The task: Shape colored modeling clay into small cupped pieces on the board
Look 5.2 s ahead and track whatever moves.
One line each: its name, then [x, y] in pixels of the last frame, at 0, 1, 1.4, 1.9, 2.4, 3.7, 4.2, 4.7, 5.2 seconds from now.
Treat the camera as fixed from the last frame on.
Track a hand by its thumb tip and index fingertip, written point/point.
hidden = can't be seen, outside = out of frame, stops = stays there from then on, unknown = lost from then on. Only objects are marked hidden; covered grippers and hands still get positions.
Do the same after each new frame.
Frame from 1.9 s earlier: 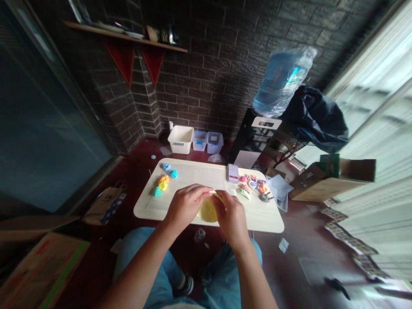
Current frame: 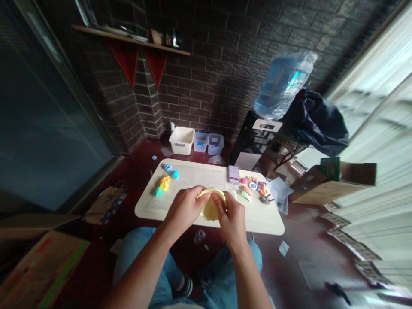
pale yellow clay piece: [210, 205] [209, 200] [210, 196] [211, 195] [213, 194] [211, 196] [208, 198] stops
left hand: [207, 194]/[206, 200] [206, 191]/[206, 191] [206, 188]/[205, 192] [207, 185]/[207, 188] [207, 186]/[207, 181] [202, 205]/[203, 182] [205, 199]/[204, 184] [205, 197]/[203, 183] [202, 196]/[201, 188]
right hand: [215, 195]/[213, 200] [213, 191]/[215, 188] [213, 192]/[214, 204] [210, 190]/[210, 200] [209, 193]/[208, 202] [212, 214]/[214, 204] [217, 200]/[215, 204] [212, 198]/[210, 198] [210, 199]/[208, 198]

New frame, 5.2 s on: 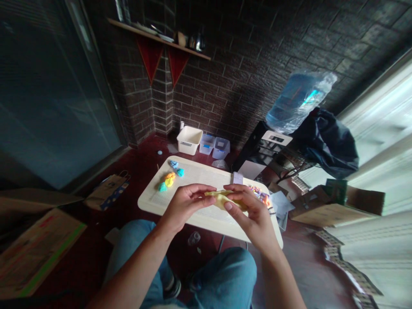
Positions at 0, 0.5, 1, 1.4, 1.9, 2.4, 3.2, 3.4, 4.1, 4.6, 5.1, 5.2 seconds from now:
left hand: [217, 199]/[215, 190] [216, 197]/[217, 190] [215, 200]/[214, 192] [212, 198]/[211, 195] [210, 194]/[212, 191] [211, 193]/[215, 187] [210, 192]/[210, 190] [210, 194]/[211, 190] [214, 201]/[217, 189] [213, 199]/[216, 193] [207, 199]/[211, 193] [206, 200]/[210, 194]
right hand: [226, 203]/[223, 201] [227, 200]/[223, 200] [224, 200]/[219, 198] [220, 199]/[213, 199] [216, 197]/[214, 193] [215, 192]/[215, 190] [220, 200]/[221, 180] [219, 200]/[219, 187] [221, 199]/[218, 195] [220, 197]/[218, 194] [220, 198]/[215, 194] [218, 198]/[214, 195]

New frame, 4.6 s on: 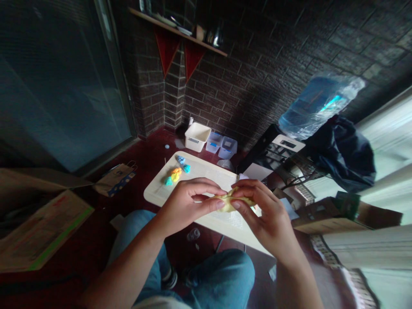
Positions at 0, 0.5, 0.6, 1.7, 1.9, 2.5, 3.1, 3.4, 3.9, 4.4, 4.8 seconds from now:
pale yellow clay piece: [230, 201] [226, 201] [226, 201] [228, 192] [228, 196] [227, 198] [228, 199] [226, 200] stops
left hand: [225, 203]/[228, 196] [219, 202]/[223, 196] [218, 202]/[222, 197] [220, 192]/[231, 186] [220, 195]/[234, 191] [223, 198]/[222, 192] [227, 204]/[228, 192] [226, 198]/[228, 193] [225, 199]/[228, 197] [227, 201]/[232, 196] [223, 202]/[223, 193]
right hand: [233, 202]/[231, 198] [232, 203]/[228, 198] [231, 203]/[227, 198] [228, 193]/[233, 177] [227, 194]/[228, 189] [237, 205]/[240, 198] [237, 203]/[235, 199] [235, 202]/[231, 199] [231, 201]/[228, 200] [229, 197]/[236, 189] [238, 206]/[241, 200]

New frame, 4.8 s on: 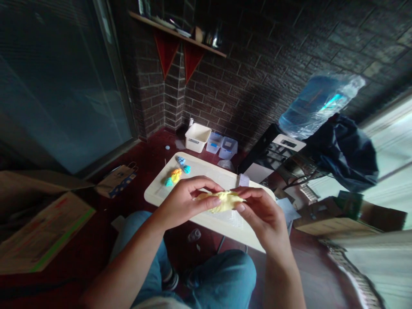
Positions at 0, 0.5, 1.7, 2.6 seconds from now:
pale yellow clay piece: [223, 201] [223, 199] [223, 199] [233, 201]
left hand: [222, 202]/[222, 193] [231, 201]/[230, 194] [228, 200]/[232, 198] [216, 178]/[222, 186]
right hand: [237, 205]/[240, 199] [238, 204]/[239, 199] [229, 204]/[231, 195] [251, 199]/[246, 197]

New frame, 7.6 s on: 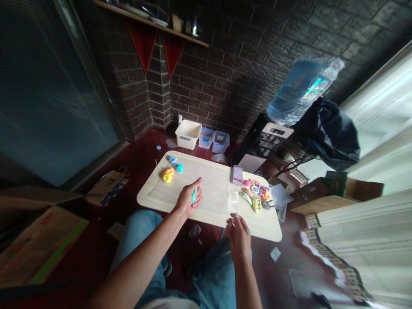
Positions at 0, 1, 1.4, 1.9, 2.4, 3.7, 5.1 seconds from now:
mint green clay lump: [194, 196] [229, 219] [216, 216] [207, 206] [229, 203] [220, 211] [222, 215]
left hand: [203, 178]/[196, 195] [210, 192]/[217, 193] [219, 193]/[220, 208] [207, 181]/[206, 201] [210, 188]/[217, 192] [220, 190]/[218, 207] [210, 185]/[221, 186]

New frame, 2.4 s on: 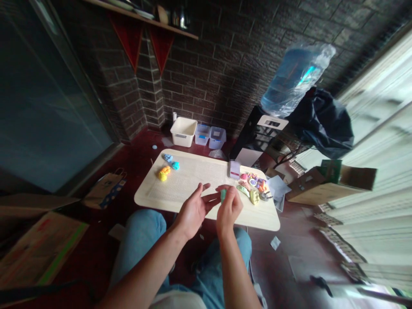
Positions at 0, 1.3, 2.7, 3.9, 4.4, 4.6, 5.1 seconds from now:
mint green clay lump: [223, 196] [211, 204] [213, 208] [220, 207] [212, 205] [211, 200] [204, 197]
left hand: [204, 183]/[212, 186] [214, 184]/[213, 200] [204, 180]/[216, 180] [203, 184]/[214, 183] [202, 184]/[210, 178] [225, 201]/[217, 184] [205, 173]/[207, 192]
right hand: [232, 187]/[219, 190] [235, 189]/[233, 181] [225, 186]/[209, 201] [241, 188]/[220, 203] [231, 182]/[216, 194] [233, 183]/[226, 180] [235, 191]/[231, 191]

